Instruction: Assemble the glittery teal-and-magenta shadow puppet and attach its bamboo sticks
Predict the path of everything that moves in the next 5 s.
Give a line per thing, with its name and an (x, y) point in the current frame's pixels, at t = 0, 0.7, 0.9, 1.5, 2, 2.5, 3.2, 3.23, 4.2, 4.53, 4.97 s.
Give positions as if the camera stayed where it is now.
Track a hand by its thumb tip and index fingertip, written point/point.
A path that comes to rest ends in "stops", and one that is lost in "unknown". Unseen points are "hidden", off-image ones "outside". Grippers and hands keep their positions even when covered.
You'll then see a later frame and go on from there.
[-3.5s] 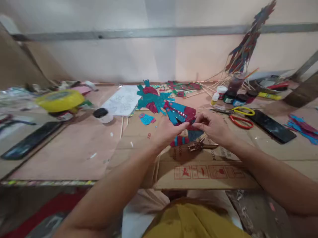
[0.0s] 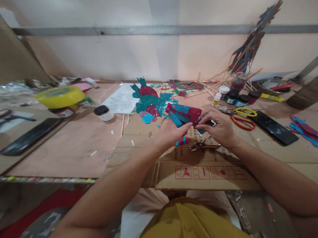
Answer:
glittery teal-and-magenta puppet body: (170, 109) (174, 106) (173, 107) (173, 108) (175, 107) (178, 109) (182, 107) (182, 107) (156, 97) (158, 98) (161, 99)
left hand: (191, 124)/(187, 132) (194, 125)/(185, 129) (194, 125)/(190, 128) (193, 124)/(192, 124) (193, 126)/(184, 131) (194, 129)/(187, 131) (193, 122)/(187, 118) (192, 122)/(187, 118) (158, 98)/(153, 97) (160, 100)/(157, 97) (164, 102)/(161, 100)
right hand: (194, 127)/(200, 128) (197, 131)/(201, 130) (197, 130)/(201, 129) (197, 129)/(201, 129) (194, 132)/(206, 120) (193, 130)/(200, 116) (191, 126)/(189, 123) (191, 126)/(189, 123) (189, 134)/(189, 133) (183, 145)/(187, 139) (184, 144)/(183, 138)

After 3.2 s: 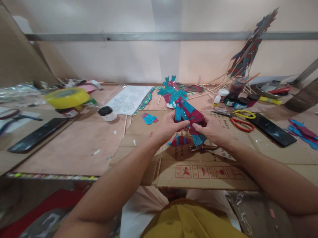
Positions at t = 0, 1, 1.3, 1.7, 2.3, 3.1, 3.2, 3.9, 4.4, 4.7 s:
glittery teal-and-magenta puppet body: (182, 108) (158, 99) (160, 99) (163, 101) (162, 101) (167, 106) (168, 106) (177, 112) (171, 110) (169, 110)
striped magenta-and-blue puppet arm piece: (180, 141) (180, 141) (177, 142) (177, 142) (188, 127) (194, 124) (194, 124) (190, 128) (185, 124) (184, 119)
left hand: (192, 122)/(187, 119) (159, 100)/(155, 99) (162, 102)/(159, 99) (165, 103)/(162, 102) (165, 105)/(161, 103) (171, 111)/(168, 106) unknown
right hand: (190, 126)/(189, 124) (189, 134)/(189, 134) (183, 145)/(187, 140) (184, 144)/(184, 139) (195, 127)/(190, 125) (195, 120)/(194, 117) (194, 120)/(193, 117) (192, 124)/(191, 120) (209, 115)/(208, 115) (213, 119)/(212, 120)

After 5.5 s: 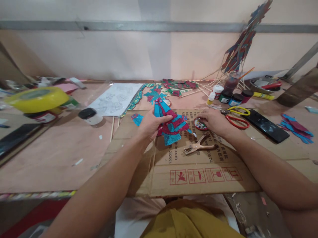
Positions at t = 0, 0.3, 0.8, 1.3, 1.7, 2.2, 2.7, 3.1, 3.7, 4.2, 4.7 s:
glittery teal-and-magenta puppet body: (162, 111) (163, 111) (162, 110) (162, 110) (163, 110) (164, 111) (168, 111) (171, 111) stops
striped magenta-and-blue puppet arm piece: (179, 123) (179, 123) (179, 123) (179, 124) (180, 123) (181, 125) (184, 129) (186, 131) (185, 132) (184, 131) (185, 133)
left hand: (175, 117)/(167, 109) (175, 117)/(167, 110) (175, 117)/(167, 107) (175, 117)/(168, 106) (175, 117)/(169, 106) (177, 118)/(169, 108) (181, 120)/(174, 112) (183, 122)/(176, 114) stops
right hand: (201, 120)/(196, 121) (203, 117)/(200, 118) (210, 120)/(208, 122) (207, 121)/(206, 123) (204, 121)/(197, 122) (204, 120)/(200, 120) (194, 118)/(192, 117) (185, 124)/(185, 124) stops

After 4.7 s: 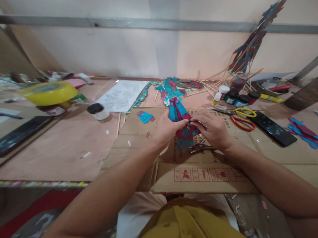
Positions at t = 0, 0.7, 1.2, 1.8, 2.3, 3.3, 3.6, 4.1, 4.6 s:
striped magenta-and-blue puppet arm piece: (191, 132) (193, 129) (194, 129) (194, 130) (193, 130) (197, 128) (195, 129) stops
left hand: (189, 121)/(182, 113) (188, 119)/(180, 113) (190, 119)/(183, 111) (190, 120)/(182, 108) (189, 119)/(181, 111) (191, 119)/(183, 114) (192, 121)/(183, 113) (191, 122)/(182, 112) (185, 113)/(180, 114)
right hand: (193, 123)/(190, 124) (194, 118)/(195, 122) (192, 118)/(196, 122) (192, 120)/(195, 124) (191, 118)/(195, 124) (194, 116)/(197, 120) (193, 118)/(195, 122) (192, 118)/(195, 122) (195, 120)/(198, 123)

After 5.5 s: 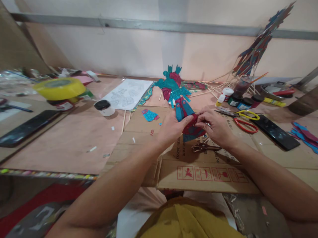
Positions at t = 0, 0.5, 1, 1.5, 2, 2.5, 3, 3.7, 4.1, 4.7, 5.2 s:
glittery teal-and-magenta puppet body: (181, 106) (183, 107) (184, 109) (181, 109) (184, 110) (186, 112) (167, 99) (180, 114) (182, 114) stops
striped magenta-and-blue puppet arm piece: (196, 131) (198, 132) (200, 134) (198, 129) (201, 130) (202, 128) (188, 99) (193, 123) stops
left hand: (194, 116)/(191, 119) (194, 115)/(190, 116) (193, 116)/(188, 115) (190, 113)/(184, 113) (193, 113)/(187, 115) (185, 112)/(183, 111) (161, 95)/(157, 95) (179, 112)/(176, 113) (179, 112)/(177, 113) (181, 113)/(177, 113) (181, 113)/(176, 115)
right hand: (196, 123)/(199, 127) (195, 121)/(195, 121) (194, 124)/(194, 122) (195, 125)/(198, 117) (196, 122)/(196, 123) (199, 118)/(198, 120) (207, 112)/(207, 111) (218, 122)/(216, 122) (216, 126)/(213, 128) (212, 128)/(215, 131) (214, 126)/(218, 131)

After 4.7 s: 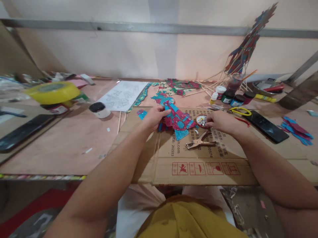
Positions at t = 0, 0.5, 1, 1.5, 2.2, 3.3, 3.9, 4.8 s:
striped magenta-and-blue puppet arm piece: (163, 127) (163, 127) (163, 127) (163, 127) (163, 126) (160, 121) (186, 120) (186, 125)
left hand: (175, 111)/(171, 112) (175, 112)/(170, 114) (173, 115)/(168, 119) (173, 114)/(167, 120) (158, 129)/(162, 125) (158, 128)/(157, 127) (187, 127)/(186, 125) (186, 132)/(189, 129)

